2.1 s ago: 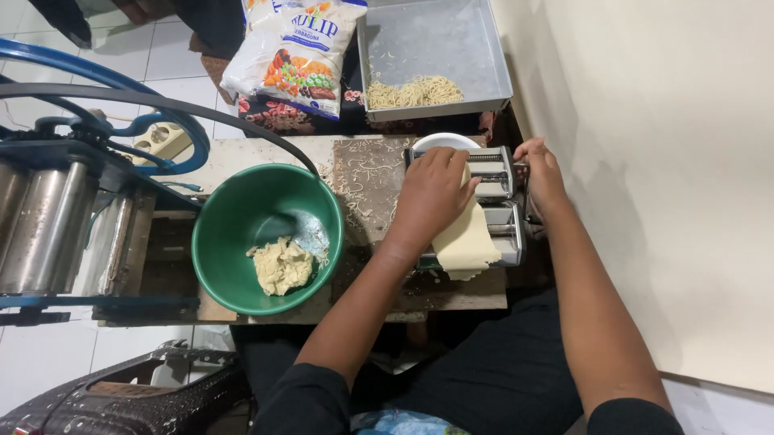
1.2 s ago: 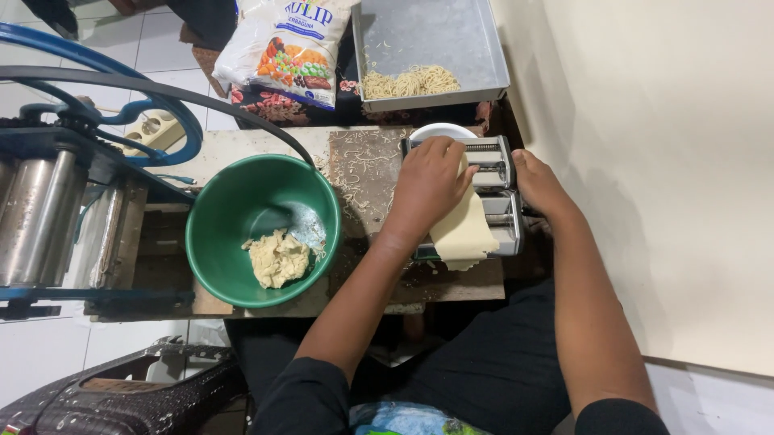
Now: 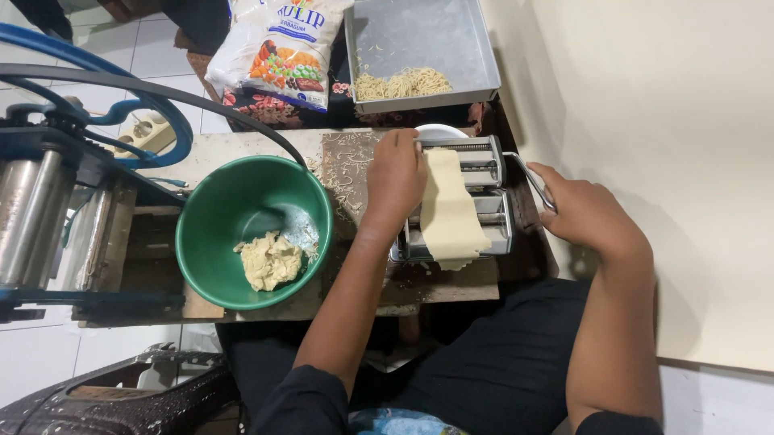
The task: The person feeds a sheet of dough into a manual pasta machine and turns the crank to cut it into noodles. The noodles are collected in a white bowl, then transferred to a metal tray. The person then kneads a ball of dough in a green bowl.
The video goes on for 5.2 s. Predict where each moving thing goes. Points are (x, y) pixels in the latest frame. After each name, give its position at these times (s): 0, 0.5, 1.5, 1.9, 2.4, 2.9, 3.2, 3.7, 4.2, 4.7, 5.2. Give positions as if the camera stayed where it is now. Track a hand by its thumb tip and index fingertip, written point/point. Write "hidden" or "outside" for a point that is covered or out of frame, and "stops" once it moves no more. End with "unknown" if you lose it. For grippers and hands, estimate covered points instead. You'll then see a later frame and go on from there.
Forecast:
sheet of dough: (450, 209) (450, 209) (449, 198) (452, 208) (474, 172) (481, 119) (486, 101) (489, 88) (489, 92) (491, 94) (491, 100)
pasta machine crank handle: (532, 179) (548, 148) (553, 141) (552, 140) (547, 127) (538, 120) (534, 120) (535, 120) (534, 118) (527, 118) (519, 131)
left hand: (420, 150)/(417, 137) (450, 120)/(422, 162) (442, 247)/(483, 238) (464, 254)/(478, 255) (489, 178)/(497, 165) (478, 103)/(488, 82) (498, 59)/(507, 43) (490, 42)/(509, 35) (487, 54)/(504, 40) (492, 65)/(502, 64) (491, 68)/(499, 69)
right hand: (544, 216)/(530, 166) (580, 149)/(560, 113) (580, 114)/(584, 121) (582, 111)/(583, 119) (582, 91)/(579, 100) (560, 75)/(567, 85) (563, 80)/(561, 83) (563, 87)/(557, 82) (562, 81)/(557, 81) (541, 85)/(541, 84) (530, 107)/(528, 96)

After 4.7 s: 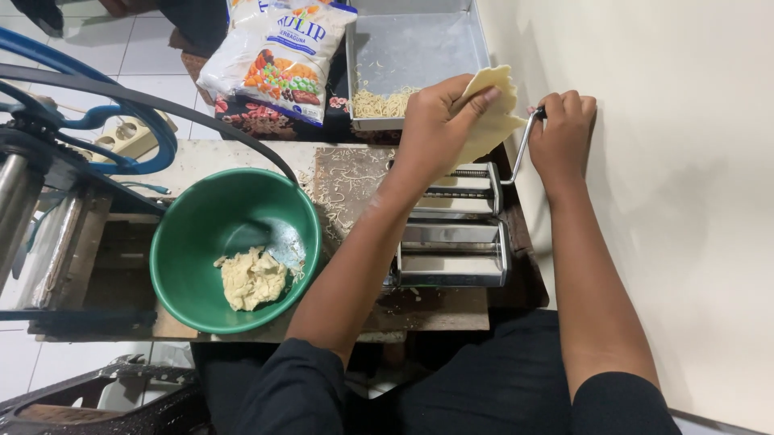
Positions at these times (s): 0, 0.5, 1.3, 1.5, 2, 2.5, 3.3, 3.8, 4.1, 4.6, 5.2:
sheet of dough: (490, 121) (491, 126) (495, 132) (497, 130) (497, 127) (493, 191) (457, 248) stops
pasta machine crank handle: (524, 145) (515, 157) (506, 181) stops
left hand: (494, 94)/(503, 92) (492, 97)/(500, 98) (505, 99)/(511, 113) (513, 94)/(517, 109) (508, 94)/(517, 88) (485, 191)/(497, 183) (475, 190)/(453, 155) (472, 195)/(458, 178) (466, 188)/(454, 176) (465, 186)/(453, 176) (483, 188)/(458, 172)
right hand: (539, 113)/(539, 112) (526, 133)/(525, 122) (490, 181)/(509, 191) (487, 186)/(511, 191) (497, 188)/(513, 195) (495, 185)/(507, 194) (495, 185)/(508, 194) (494, 186)/(506, 193) stops

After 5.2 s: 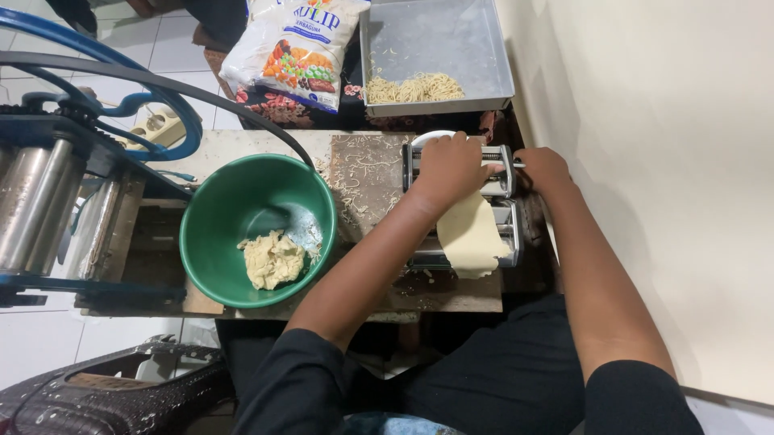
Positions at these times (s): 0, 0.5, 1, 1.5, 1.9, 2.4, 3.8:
left hand: (496, 169)/(471, 155) (501, 153)/(470, 158) stops
right hand: (506, 169)/(518, 175) (515, 171)/(525, 178) (513, 167)/(520, 175) (520, 164)/(522, 172) (520, 164)/(523, 173) (510, 163)/(521, 176) (518, 163)/(523, 175)

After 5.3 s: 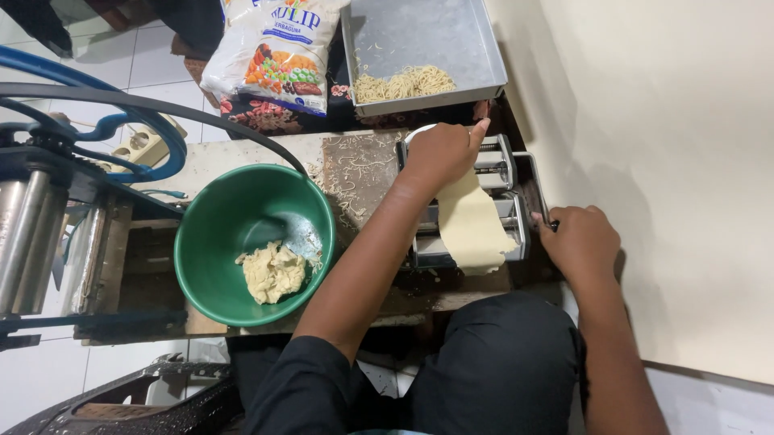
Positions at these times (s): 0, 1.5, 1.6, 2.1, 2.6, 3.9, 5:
pasta machine crank handle: (538, 187) (522, 143) (521, 154) stops
left hand: (486, 125)/(463, 164) (490, 121)/(465, 166) (490, 120)/(466, 164) (490, 124)/(466, 163) (493, 126)/(468, 164) (466, 116)/(434, 137) (501, 136)/(473, 134)
right hand: (540, 218)/(554, 238) (518, 128)/(524, 141) (517, 139)/(521, 152) (518, 153)/(523, 168) stops

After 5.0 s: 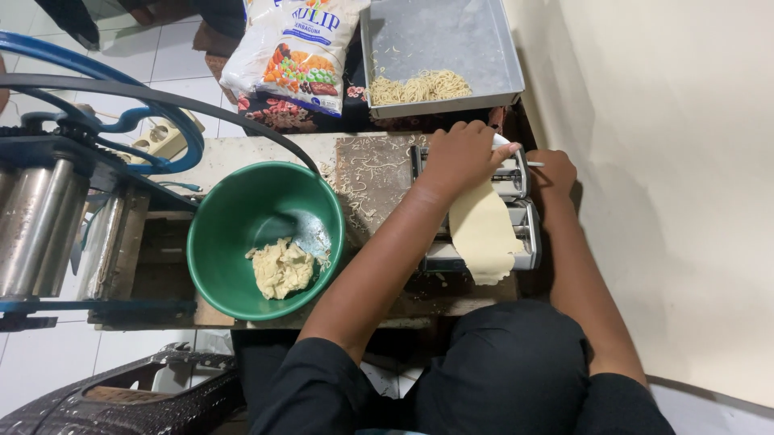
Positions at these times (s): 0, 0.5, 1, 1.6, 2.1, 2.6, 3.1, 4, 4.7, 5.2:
pasta machine crank handle: (536, 163) (539, 163) (546, 179) (568, 184) (570, 135) (549, 127) (543, 129) (536, 166) (536, 166) (554, 199)
left hand: (517, 143)/(488, 139) (530, 152)/(492, 161) (531, 154)/(494, 163) (531, 149)/(488, 173) (532, 153)/(488, 173) (529, 152)/(485, 172) (528, 138)/(490, 172) (536, 149)/(496, 169) (536, 148)/(496, 175) (539, 147)/(489, 177)
right hand: (534, 165)/(532, 178) (532, 159)/(536, 175) (549, 218)/(550, 221) (595, 207)/(601, 229) (588, 114)/(627, 118) (551, 86)/(568, 100) (552, 86)/(556, 106) (534, 151)/(539, 173) (532, 168)/(535, 186) (561, 228)/(571, 246)

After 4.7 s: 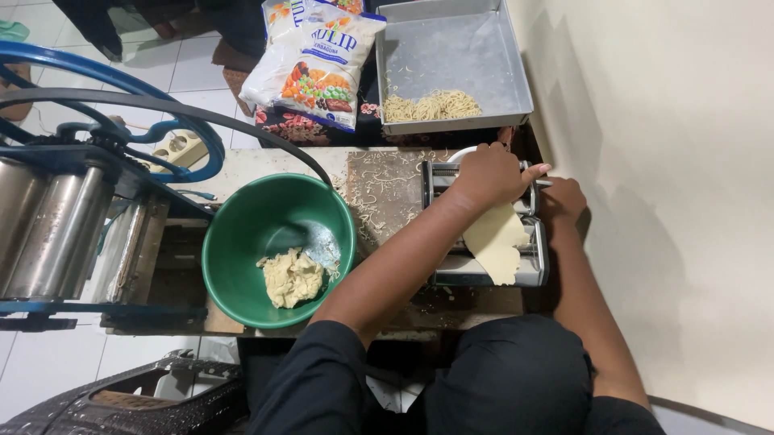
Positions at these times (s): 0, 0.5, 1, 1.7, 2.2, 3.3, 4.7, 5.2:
sheet of dough: (496, 240) (497, 234) (497, 229) (497, 225) (497, 224) (499, 221) (500, 213) (500, 214)
pasta machine crank handle: (544, 182) (562, 215) (581, 144) (543, 167) (543, 181) (556, 211) (544, 164) (543, 179)
right hand: (540, 185)/(543, 203) (569, 243)/(579, 262) (611, 116)/(620, 138) (552, 152)/(549, 167) (542, 171)/(543, 191) (567, 244)/(566, 257) (552, 145)/(548, 157) (541, 170)/(543, 187)

